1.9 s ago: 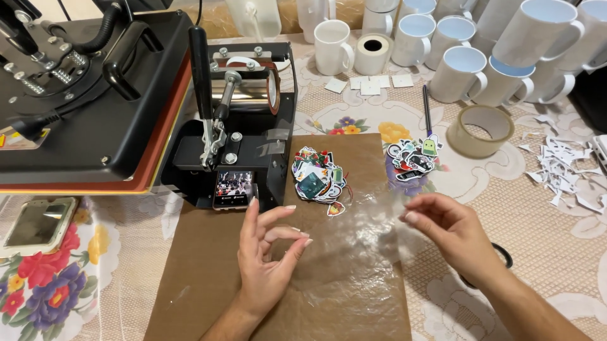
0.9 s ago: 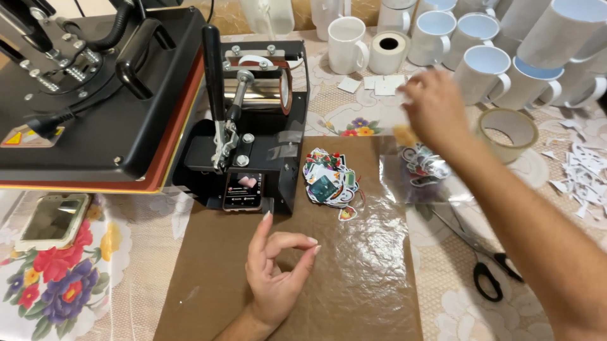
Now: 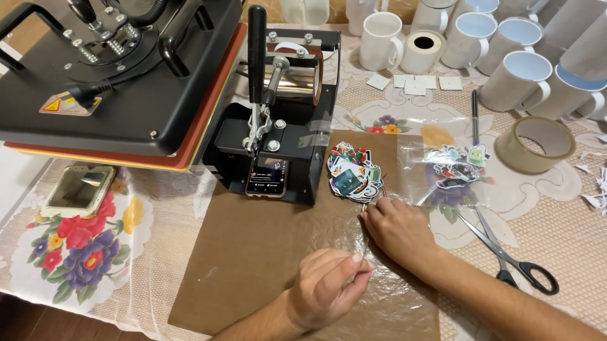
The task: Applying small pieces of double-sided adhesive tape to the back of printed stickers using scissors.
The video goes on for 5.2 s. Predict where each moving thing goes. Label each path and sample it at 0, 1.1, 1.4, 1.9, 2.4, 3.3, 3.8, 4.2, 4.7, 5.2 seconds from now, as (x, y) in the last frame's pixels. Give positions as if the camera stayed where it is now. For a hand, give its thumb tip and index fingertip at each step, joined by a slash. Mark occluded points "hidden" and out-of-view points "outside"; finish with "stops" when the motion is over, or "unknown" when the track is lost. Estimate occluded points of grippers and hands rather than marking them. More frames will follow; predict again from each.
clear plastic bag: (441, 166) (441, 166) (441, 166) (441, 166) (441, 166) (441, 166) (441, 166) (447, 174) (448, 177) (409, 254)
small shield-shaped sticker: hidden (429, 264) (431, 267) (429, 268) (426, 269) (419, 261) (494, 187) (504, 181) (517, 204) (497, 207)
left hand: (367, 265)/(356, 256) (426, 267)/(380, 199) (428, 266)/(380, 198) (429, 264)/(379, 198) (426, 266)/(383, 199) (405, 249)/(380, 205) (414, 263)/(403, 226) (427, 225)/(458, 208) (415, 202)/(466, 193) (356, 273)/(377, 264)
right hand: (362, 215)/(377, 217) (440, 266)/(425, 259) (439, 270)/(425, 261) (436, 270)/(424, 261) (437, 269)/(424, 265) (434, 260)/(423, 269) (496, 196)/(491, 187) (511, 188)/(505, 179) (526, 215)/(519, 204) (506, 216)/(499, 209)

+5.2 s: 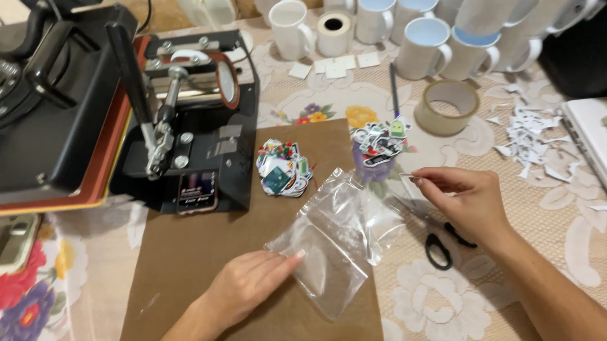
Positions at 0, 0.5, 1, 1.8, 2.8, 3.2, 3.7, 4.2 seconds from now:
clear plastic bag: (337, 239) (317, 239) (294, 240) (319, 275) (334, 237) (338, 228) (331, 229) (341, 251)
small shield-shaped sticker: (409, 176) (374, 227) (366, 286) (372, 231) (376, 310) (360, 304) (367, 274) (377, 274)
left hand: (284, 271)/(299, 258) (262, 256)/(289, 253) (321, 255)/(352, 216) (343, 239)/(353, 196) (305, 281)/(328, 240) (346, 282)/(353, 224) (340, 273)/(342, 215) (341, 270)/(335, 221)
right hand: (420, 183)/(412, 177) (378, 234)/(376, 235) (371, 285)/(371, 286) (378, 237)/(372, 231) (387, 307)/(379, 293) (364, 314)/(364, 293) (391, 282)/(376, 270) (384, 284)/(381, 276)

